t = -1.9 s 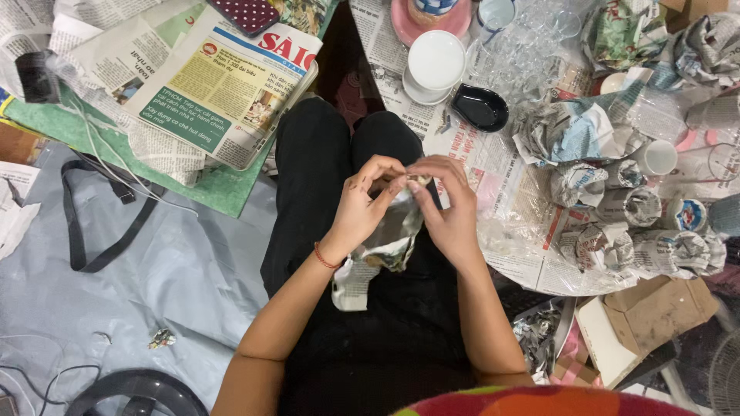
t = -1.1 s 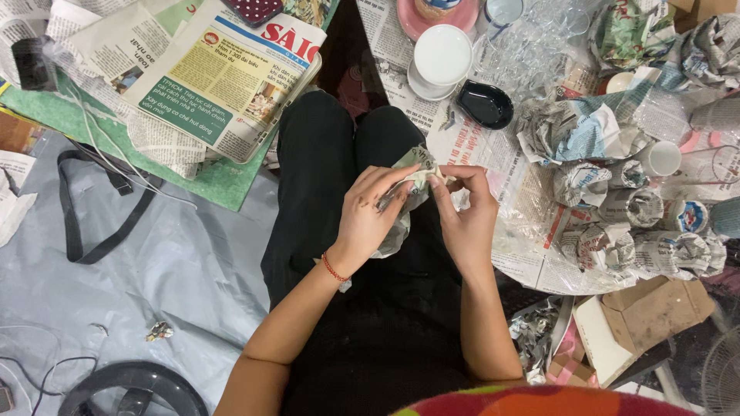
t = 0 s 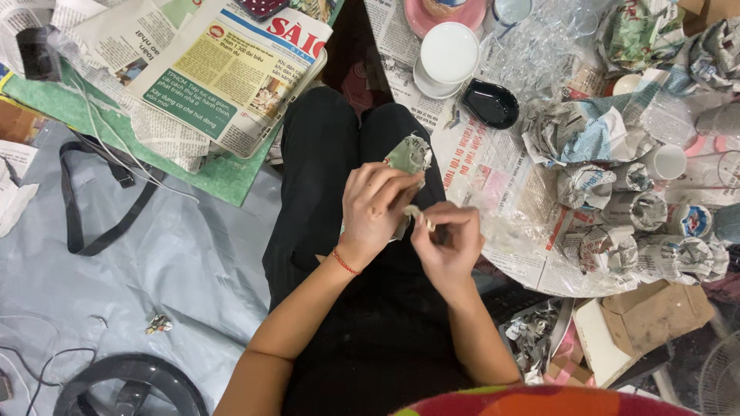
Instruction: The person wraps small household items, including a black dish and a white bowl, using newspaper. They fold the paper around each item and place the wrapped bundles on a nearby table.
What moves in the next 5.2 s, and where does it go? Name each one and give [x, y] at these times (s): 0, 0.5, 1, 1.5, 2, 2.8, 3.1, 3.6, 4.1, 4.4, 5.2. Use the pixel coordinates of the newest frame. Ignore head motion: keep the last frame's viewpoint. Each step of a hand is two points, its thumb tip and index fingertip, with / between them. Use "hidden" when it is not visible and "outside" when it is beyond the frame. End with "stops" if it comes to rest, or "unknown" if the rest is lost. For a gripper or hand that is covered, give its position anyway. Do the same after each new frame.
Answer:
torn newspaper sheet: [405, 173] [366, 221] [323, 247] [325, 234] [333, 233] [330, 240] [329, 240] [330, 238] [332, 234] stops
small strip of beige tape: [415, 214] [424, 196] [403, 189] [385, 183] [369, 178] [323, 164] [321, 163] [319, 157] [332, 155] stops
left hand: [418, 187]/[419, 174] [367, 180]/[374, 152] [310, 173]/[289, 144] [315, 168]/[295, 181] [323, 174]/[318, 156] [320, 176]/[302, 156] [324, 175]/[298, 151] [315, 165]/[300, 148] [318, 167]/[324, 154] [319, 165]/[325, 154] [331, 164]/[326, 154]
right hand: [418, 217]/[438, 220] [425, 197]/[447, 175] [328, 206]/[314, 199] [356, 204]/[349, 199] [365, 185]/[371, 170] [342, 162]/[335, 160] [335, 160]/[330, 157] [329, 162]/[328, 151] [329, 167]/[337, 153] [331, 163]/[333, 153] [337, 164]/[343, 156]

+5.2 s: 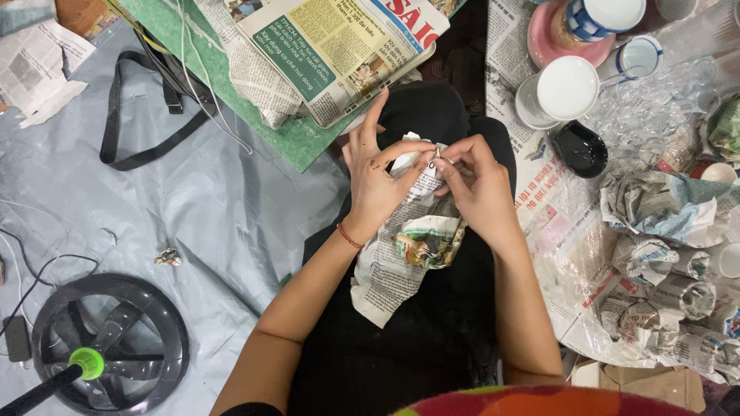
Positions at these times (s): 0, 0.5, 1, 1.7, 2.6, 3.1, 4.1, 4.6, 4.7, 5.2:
torn newspaper sheet: [413, 229] [414, 228] [412, 230] [395, 241] [405, 228] [419, 224] [411, 221] stops
left hand: [431, 162]/[431, 150] [432, 164]/[432, 152] [431, 164]/[434, 154] [413, 176]/[426, 159] [413, 189]/[401, 136] [417, 190]/[438, 159] [426, 187]/[432, 158] [420, 181]/[431, 157] [417, 183]/[430, 156] [433, 171]/[431, 139]
right hand: [438, 163]/[446, 157] [449, 156]/[467, 153] [464, 154]/[473, 150] [453, 193]/[432, 161] [419, 191]/[436, 155] [453, 190]/[459, 182] [464, 200]/[462, 195] [482, 190]/[477, 184] [487, 189]/[481, 183] [503, 174]/[484, 193]

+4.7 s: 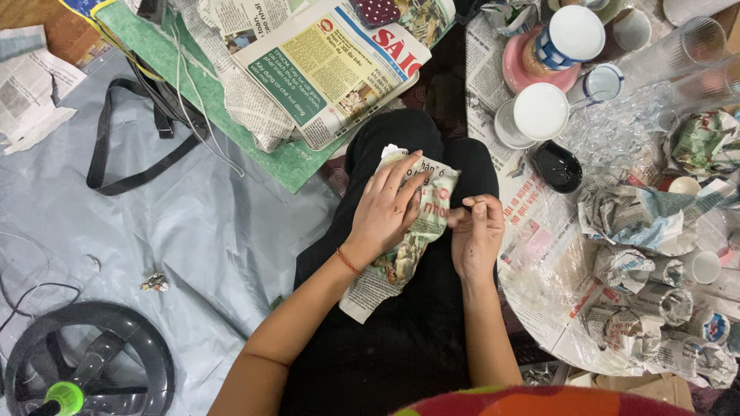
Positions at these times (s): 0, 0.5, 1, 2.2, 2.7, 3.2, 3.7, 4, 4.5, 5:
torn newspaper sheet: [412, 235] [411, 230] [415, 217] [411, 159] [409, 184] [420, 211] [446, 234] [452, 238] [448, 235] [488, 225]
left hand: [416, 198]/[427, 173] [431, 187]/[428, 157] [429, 169]/[447, 158] [462, 119]/[477, 95] [484, 198]/[499, 193] [492, 236]/[492, 225] [515, 212]/[504, 204] [523, 218]/[510, 208] [522, 214]/[529, 191] [465, 222]/[450, 155]
right hand: [482, 202]/[476, 197] [496, 188]/[479, 206] [524, 55]/[512, 60] [528, 9]/outside [492, 144]/[475, 143] [506, 221]/[497, 204] [508, 229]/[514, 224] [513, 226]/[506, 229] [511, 227]/[511, 231] [563, 236]/[559, 243]

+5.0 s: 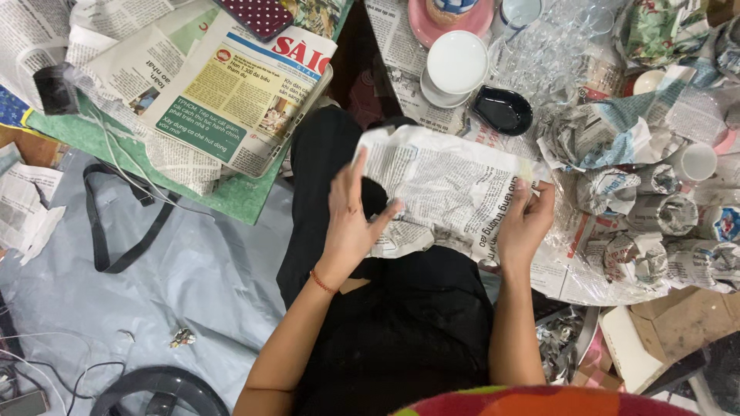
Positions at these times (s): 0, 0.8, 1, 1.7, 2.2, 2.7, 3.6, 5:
torn newspaper sheet: [445, 193] [463, 184] [461, 183] [447, 177] [436, 171] [411, 194] [399, 193] [415, 188]
left hand: [405, 206]/[361, 147] [400, 227]/[370, 153] [396, 220]/[384, 159] [420, 245]/[432, 229] [419, 239]/[430, 220] [404, 239]/[412, 229] [399, 267]/[403, 260] [363, 278]/[361, 260]
right hand: [522, 180]/[522, 188] [549, 182]/[549, 188] [546, 183]/[546, 191] [468, 216]/[484, 199] [444, 244]/[444, 235] [456, 251]/[462, 245] [432, 230]/[423, 203] [427, 246]/[410, 237]

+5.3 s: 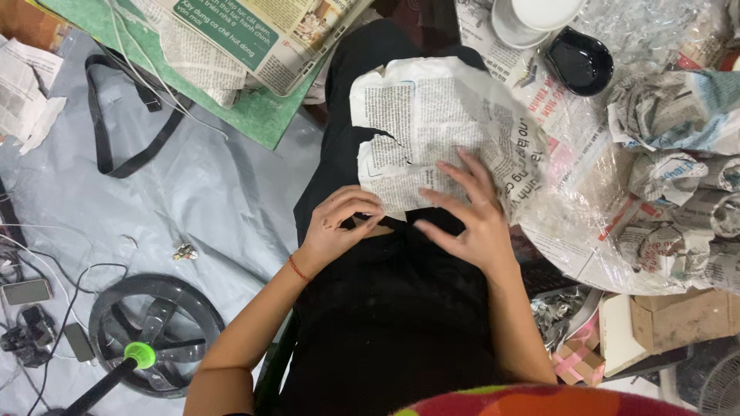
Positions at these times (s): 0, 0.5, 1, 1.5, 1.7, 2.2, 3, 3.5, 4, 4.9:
torn newspaper sheet: [439, 136] [431, 130] [433, 128] [428, 122] [434, 121] [450, 122] [469, 128] [491, 130] [478, 128] [451, 130]
glossy black dish: [579, 61] [579, 61] [579, 61] [579, 61] [579, 61] [579, 61] [579, 61] [579, 61] [578, 56] [515, 163]
left hand: [381, 220]/[379, 212] [382, 218]/[376, 211] [372, 206]/[366, 201] [392, 223]/[400, 194] [390, 225]/[387, 182] [388, 221]/[401, 193] [417, 155]/[421, 89] [503, 184]/[531, 147] [472, 209]/[499, 171] [432, 201]/[449, 194]
right hand: [419, 223]/[423, 197] [400, 213]/[404, 205] [395, 195]/[406, 190] [398, 187]/[411, 183] [407, 183]/[415, 177] [457, 168]/[472, 151] [512, 148]/[541, 127] [549, 135]/[570, 114] [567, 95]/[574, 83] [520, 194]/[534, 187]

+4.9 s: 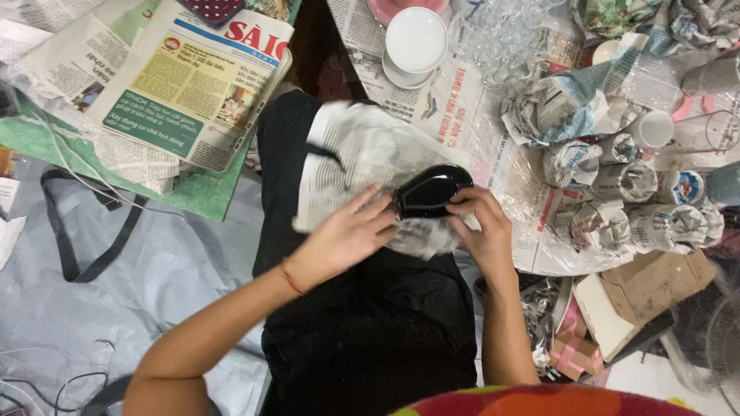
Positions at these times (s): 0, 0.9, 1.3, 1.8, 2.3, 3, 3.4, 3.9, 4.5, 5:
glossy black dish: [434, 192] [400, 218] [392, 224] [389, 227] [398, 221] [403, 218] [403, 218] [394, 219] stops
left hand: [375, 240]/[389, 229] [372, 257]/[402, 237] [383, 257]/[383, 249] [370, 259]/[379, 249] [370, 258]/[374, 252] [383, 225]/[380, 220] [382, 223]/[385, 211] [376, 228]/[375, 224] [390, 249]/[384, 238] [384, 249]/[385, 239]
right hand: [449, 217]/[456, 209] [414, 258]/[414, 236] [412, 257]/[406, 241] [410, 250]/[404, 234] [426, 222]/[430, 216] [451, 226]/[458, 214] [425, 224]/[432, 225] [403, 263]/[398, 238] [403, 240]/[407, 230] [400, 257]/[398, 241]

